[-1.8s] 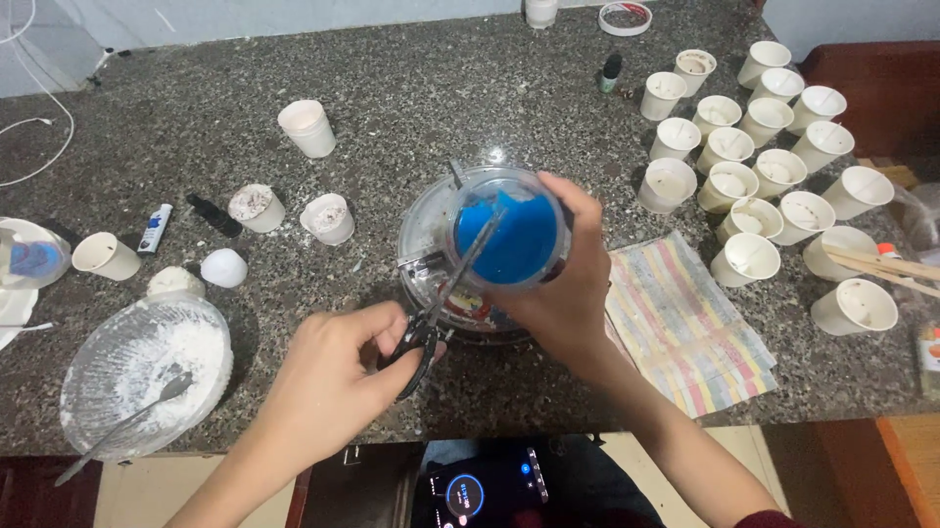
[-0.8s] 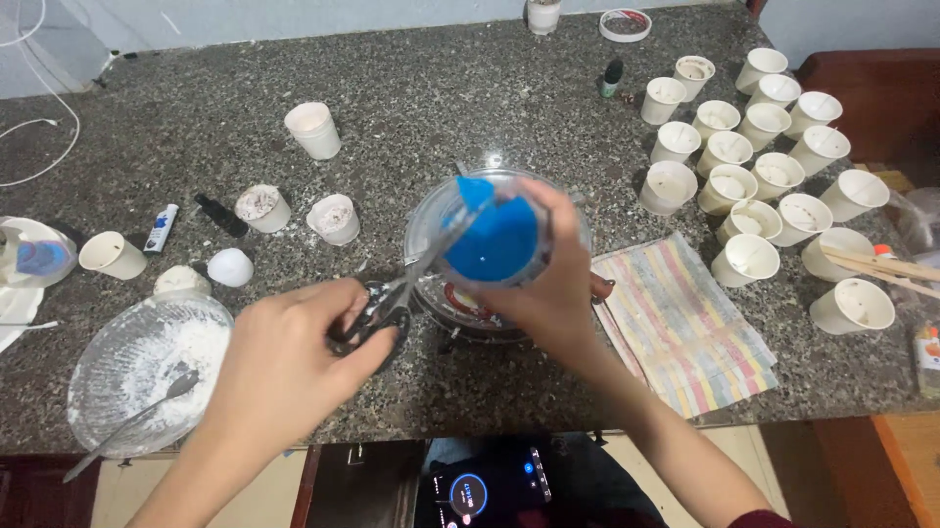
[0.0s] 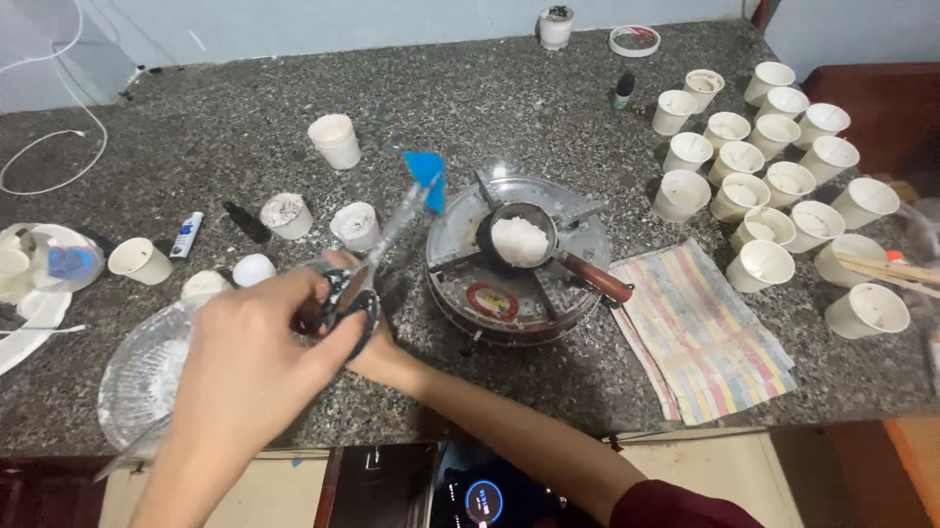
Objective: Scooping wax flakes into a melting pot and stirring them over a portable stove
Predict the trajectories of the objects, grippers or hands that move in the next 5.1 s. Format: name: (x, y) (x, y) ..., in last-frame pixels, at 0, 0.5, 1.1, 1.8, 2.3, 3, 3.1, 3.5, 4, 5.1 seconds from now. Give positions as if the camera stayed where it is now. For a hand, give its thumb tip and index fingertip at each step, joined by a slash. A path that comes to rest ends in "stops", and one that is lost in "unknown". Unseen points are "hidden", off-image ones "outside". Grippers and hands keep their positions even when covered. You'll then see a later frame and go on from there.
black-handled scissors: (370, 264) (472, 264) (435, 266) (449, 267) (458, 268) (513, 239) (515, 239) (500, 243) (493, 258) (475, 258)
clear plastic tub of blue gel: (322, 325) (309, 296) stops
chunk of blue fuel gel: (427, 176) (531, 200) (489, 174) (493, 185) (504, 189) (575, 157) (576, 158) (557, 169) (543, 176) (519, 209)
small melting pot with wooden handle: (520, 238) (520, 238) (519, 240) (607, 165) (594, 169) stops
orange and white lighter: outside outside outside outside outside outside outside (763, 301) (581, 234) (664, 245)
left hand: (346, 316)/(317, 326) (447, 308)/(419, 310) (439, 295)/(408, 310) (448, 303)/(422, 315) (451, 303)/(429, 314) (510, 273)/(487, 276) (515, 272)/(487, 280) (488, 277)/(462, 290) (483, 293)/(455, 303) (476, 290)/(434, 300)
right hand: (306, 308)/(310, 293) (664, 437)/(630, 424) (575, 291)/(586, 261) (636, 207)/(644, 214) (618, 206)/(652, 182) (929, 356)/outside outside (822, 291)/(744, 344) (581, 206)/(585, 256) (703, 203)/(649, 258)

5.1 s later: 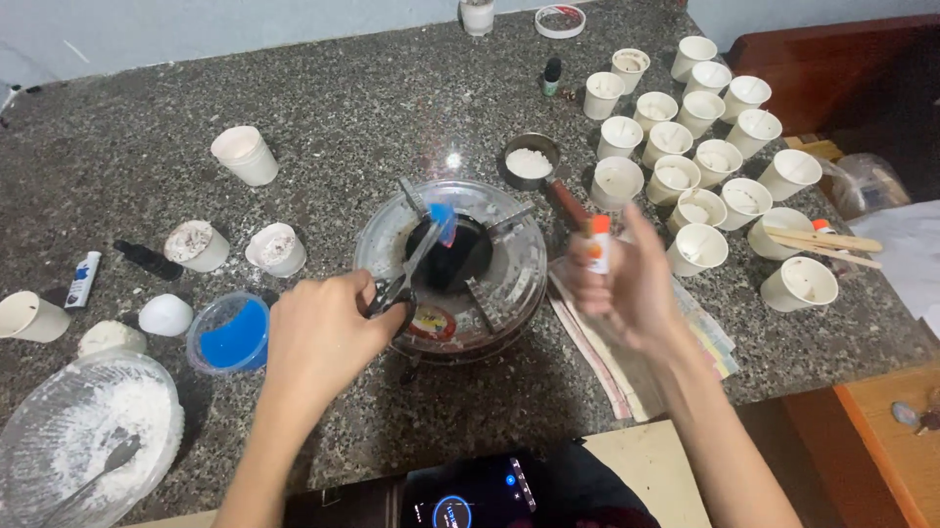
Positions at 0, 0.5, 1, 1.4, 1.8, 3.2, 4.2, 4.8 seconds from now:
black-handled scissors: (402, 279) (422, 277) (418, 284) (432, 281) hidden (417, 296) (421, 293) (412, 301)
chunk of blue fuel gel: (444, 221) (448, 262) (453, 260) (452, 269) (445, 274) stops
orange and white lighter: (598, 245) (676, 278) (683, 285) (686, 289) (685, 291) (906, 344) (871, 318) (873, 324)
left hand: (407, 314)/(362, 330) (412, 300)/(382, 285) (416, 314)/(369, 302) (425, 309)/(391, 289) (440, 310)/(400, 298) (408, 337)/(358, 320) (415, 330)/(376, 333) (416, 330)/(381, 340)
right hand: (631, 200)/(584, 260) (719, 245)/(665, 294) (721, 252)/(669, 300) (725, 256)/(675, 303) (712, 260)/(675, 308) (903, 339)/(889, 344) (875, 324)/(885, 315) (579, 228)/(601, 194)

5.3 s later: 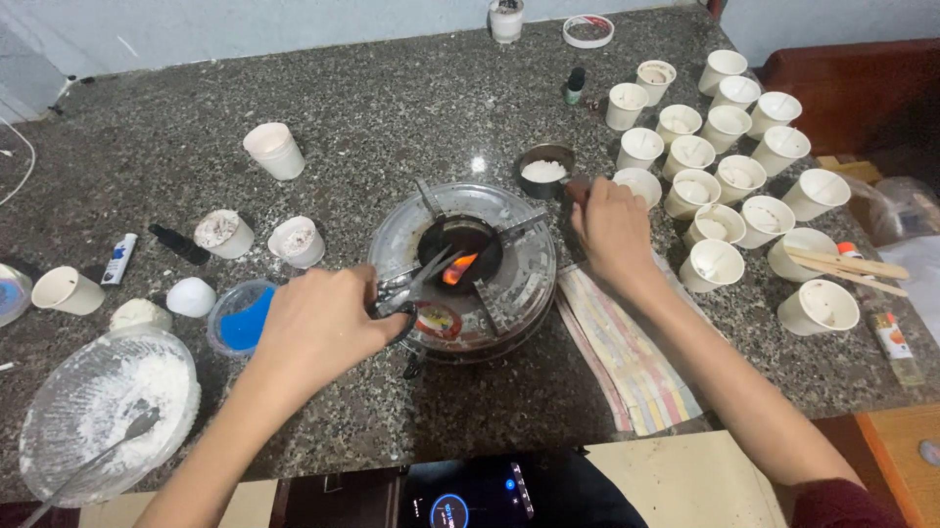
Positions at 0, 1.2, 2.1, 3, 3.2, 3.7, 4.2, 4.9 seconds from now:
black-handled scissors: (410, 289) (322, 327) hidden hidden hidden hidden hidden hidden
small melting pot with wooden handle: (545, 169) (455, 250) (455, 245) (461, 246) stops
left hand: (399, 323)/(366, 319) (315, 365)/(292, 369) (445, 365)/(335, 270) (429, 362)/(353, 268) (424, 358)/(352, 268) (415, 355)/(358, 274) stops
right hand: (573, 211)/(593, 205) (515, 285)/(525, 275) (513, 279)/(510, 257) (516, 278)/(516, 258) (515, 287)/(522, 252) (530, 262)/(523, 237) (531, 260)/(525, 230) (521, 297)/(524, 258)

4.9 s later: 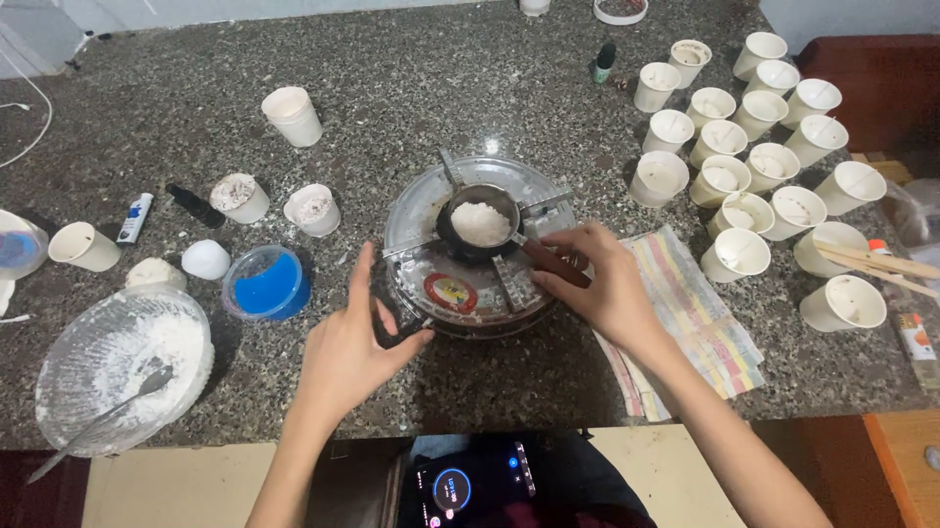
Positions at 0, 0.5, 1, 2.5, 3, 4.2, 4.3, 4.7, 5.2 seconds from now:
metal spoon: (106, 418) (106, 418) (102, 414) (522, 116) (475, 75) (464, 93) (475, 124) (475, 112) (476, 95)
left hand: (426, 332)/(368, 246) (210, 322)/(198, 315) (36, 431)/(62, 489) (480, 159)/(455, 154) (464, 158)/(446, 158) (474, 150)/(444, 170) (485, 160)/(467, 179) (505, 176)/(487, 200) (477, 147)/(454, 163)
right hand: (537, 277)/(542, 238) (560, 270)/(564, 253) (556, 267)/(558, 253) (546, 263)/(561, 253) (537, 242)/(542, 235) (547, 241)/(550, 235) stops

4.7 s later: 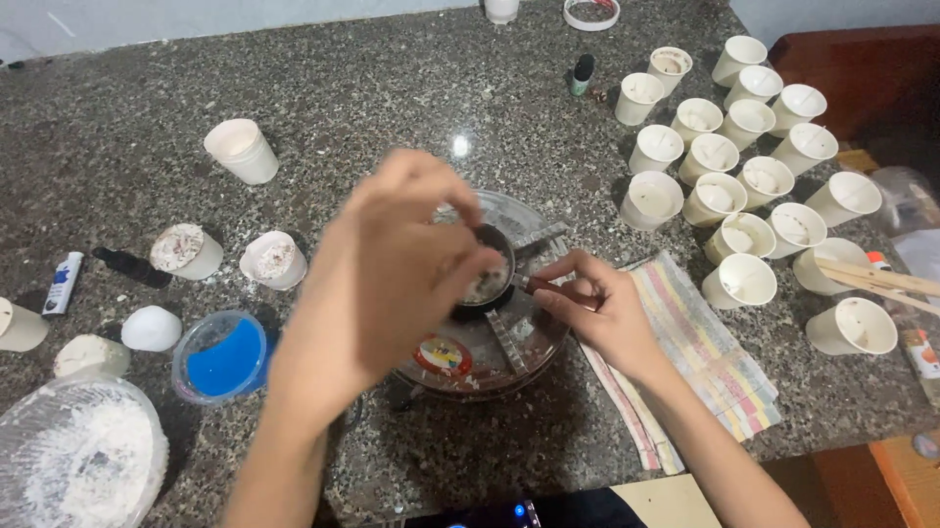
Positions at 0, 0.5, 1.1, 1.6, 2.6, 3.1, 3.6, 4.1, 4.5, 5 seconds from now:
metal spoon: (458, 252) (460, 243) (463, 253) (466, 260) (472, 260) (470, 245) (486, 272) (469, 252) (490, 279) (484, 282)
left hand: (492, 253)/(473, 280) (456, 216)/(430, 239) (503, 251)/(476, 271) (469, 226)/(444, 262) (484, 230)/(455, 256) (465, 210)/(441, 249) (494, 240)/(461, 275) (478, 225)/(453, 254) (502, 247)/(468, 279) (499, 258)/(471, 278)

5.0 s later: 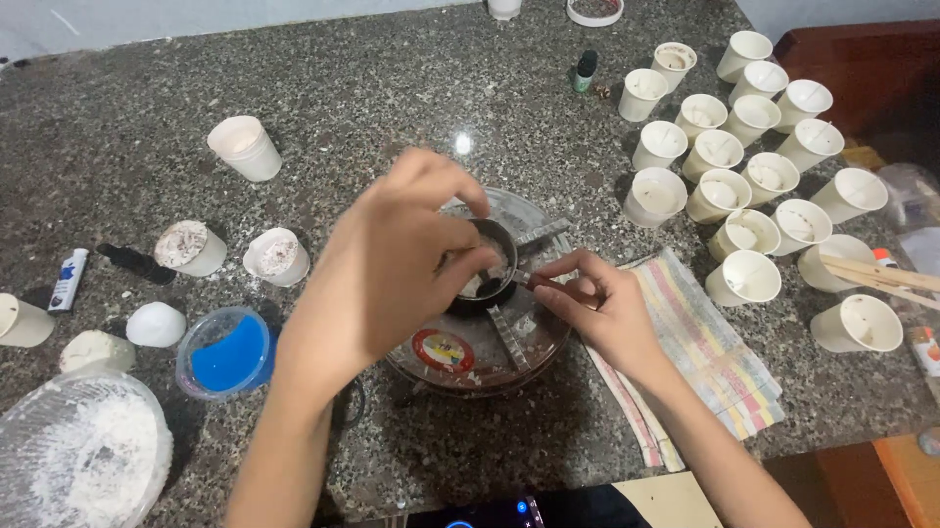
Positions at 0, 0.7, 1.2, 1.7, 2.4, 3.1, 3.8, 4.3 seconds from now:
metal spoon: (483, 282) (460, 240) (480, 266) (467, 270) (477, 261) (487, 252) hidden hidden
left hand: (499, 257)/(471, 277) (462, 215)/(437, 239) (501, 239)/(457, 262) (463, 198)/(440, 260) (489, 212)/(446, 262) (489, 225)/(456, 264) (503, 253)/(465, 290) (498, 243)/(454, 274)

